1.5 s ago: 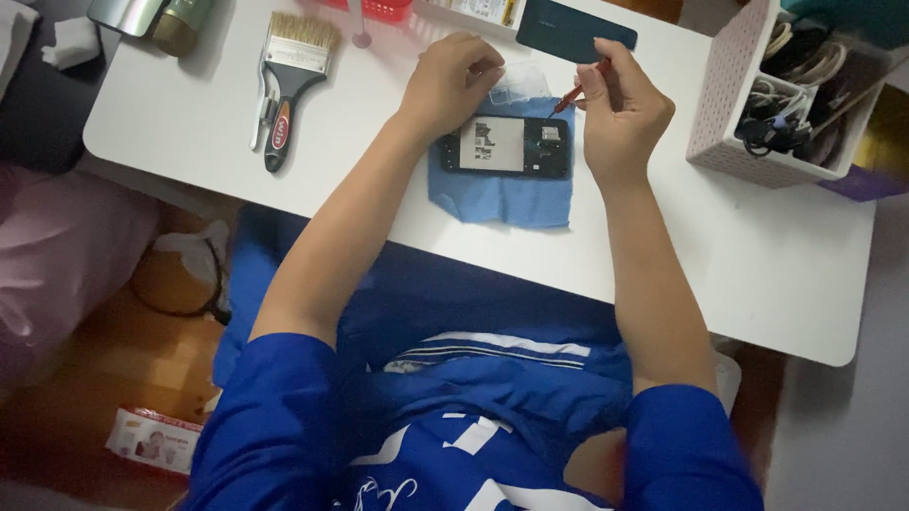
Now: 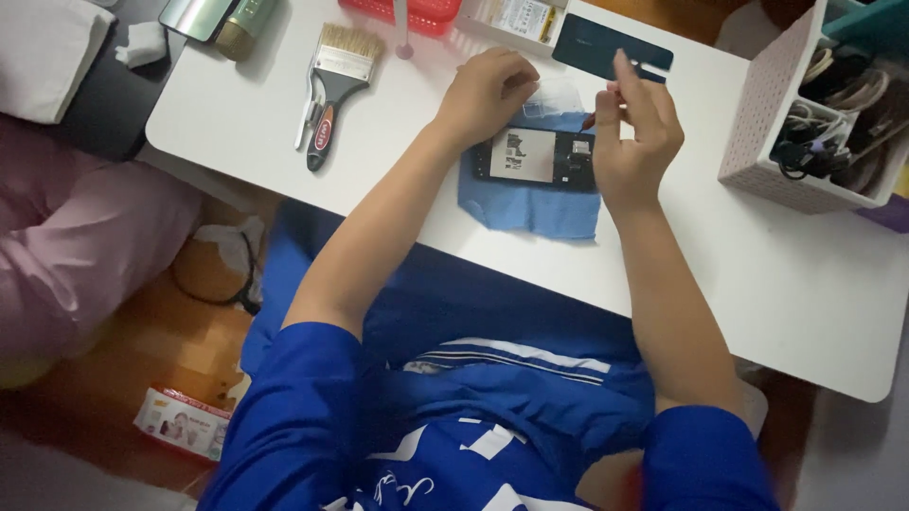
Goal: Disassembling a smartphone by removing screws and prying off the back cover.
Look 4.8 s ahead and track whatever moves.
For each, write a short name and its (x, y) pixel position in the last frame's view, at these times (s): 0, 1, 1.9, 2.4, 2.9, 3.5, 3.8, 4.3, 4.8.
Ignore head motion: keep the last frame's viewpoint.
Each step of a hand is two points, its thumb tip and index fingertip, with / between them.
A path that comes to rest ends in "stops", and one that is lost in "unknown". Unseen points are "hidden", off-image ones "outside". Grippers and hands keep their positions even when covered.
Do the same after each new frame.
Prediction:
red precision screwdriver: (606, 108) (610, 106) (624, 101) (622, 100) (618, 100) (616, 99) (618, 98) (616, 104) (615, 107)
right hand: (605, 92)/(616, 58) (608, 92)/(623, 64) (634, 81)/(662, 42) (639, 82)/(663, 46) (633, 86)/(661, 43) (602, 90)/(618, 54) (612, 91)/(628, 50) (614, 91)/(633, 47) (615, 88)/(637, 44)

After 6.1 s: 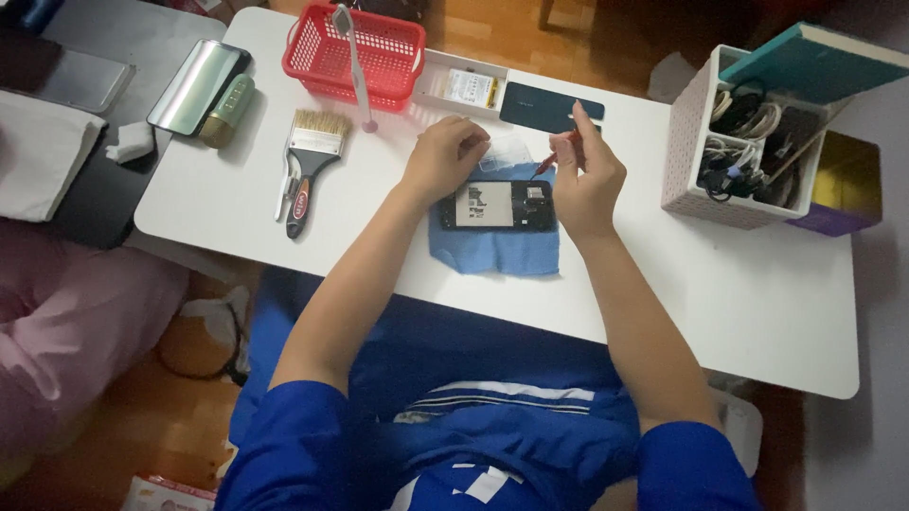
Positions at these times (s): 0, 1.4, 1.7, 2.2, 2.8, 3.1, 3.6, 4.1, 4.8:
red precision screwdriver: (555, 153) (534, 173) stops
right hand: (560, 137)/(572, 107) (532, 175)/(537, 175) stops

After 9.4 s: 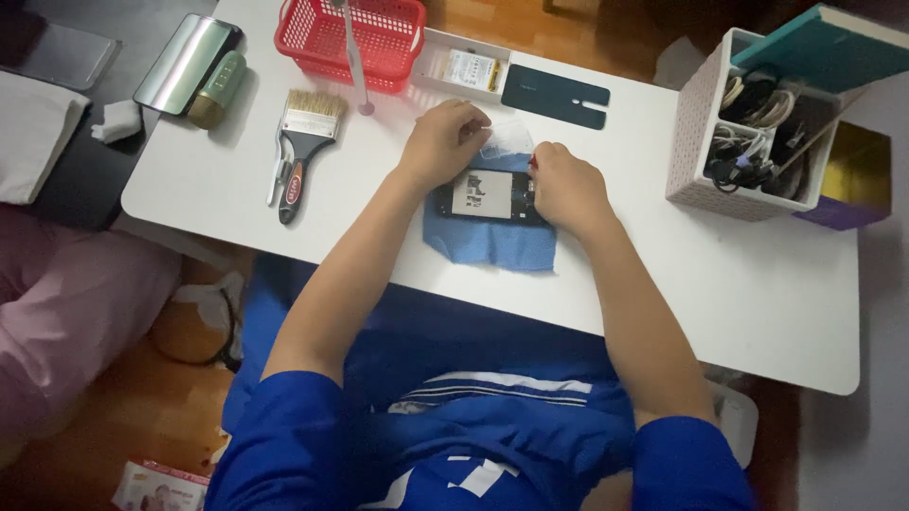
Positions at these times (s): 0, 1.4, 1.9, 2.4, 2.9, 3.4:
red precision screwdriver: (534, 163) (553, 147) (580, 142) (560, 150) stops
right hand: (542, 170)/(542, 171) (541, 133)/(546, 158) (579, 117)/(560, 134) (547, 128)/(559, 165) (546, 127)/(553, 154) (543, 130)/(552, 153)

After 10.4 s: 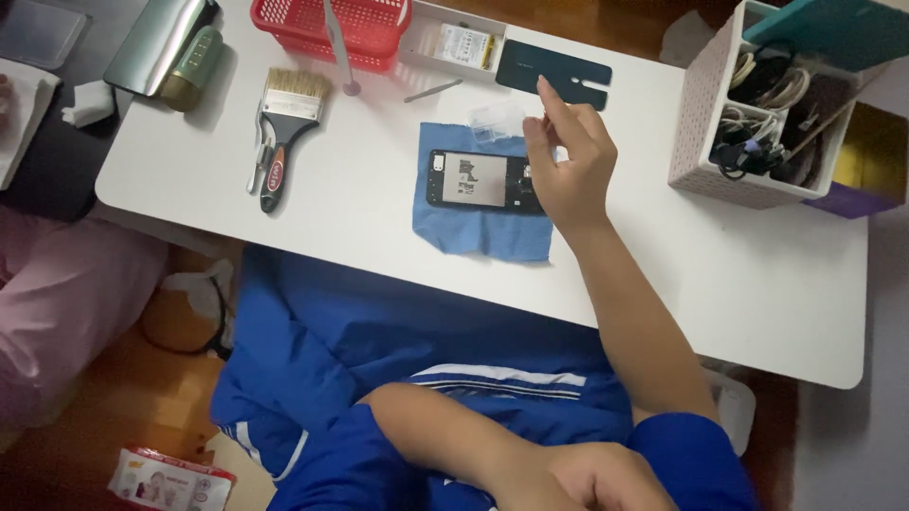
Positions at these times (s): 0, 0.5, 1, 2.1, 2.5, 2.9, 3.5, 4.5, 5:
right hand: (531, 118)/(540, 84) (534, 120)/(552, 85) (532, 121)/(546, 85) (547, 118)/(556, 79) (541, 120)/(553, 82) (550, 119)/(554, 82) (546, 122)/(553, 82) (531, 127)/(540, 88) (536, 127)/(540, 95)

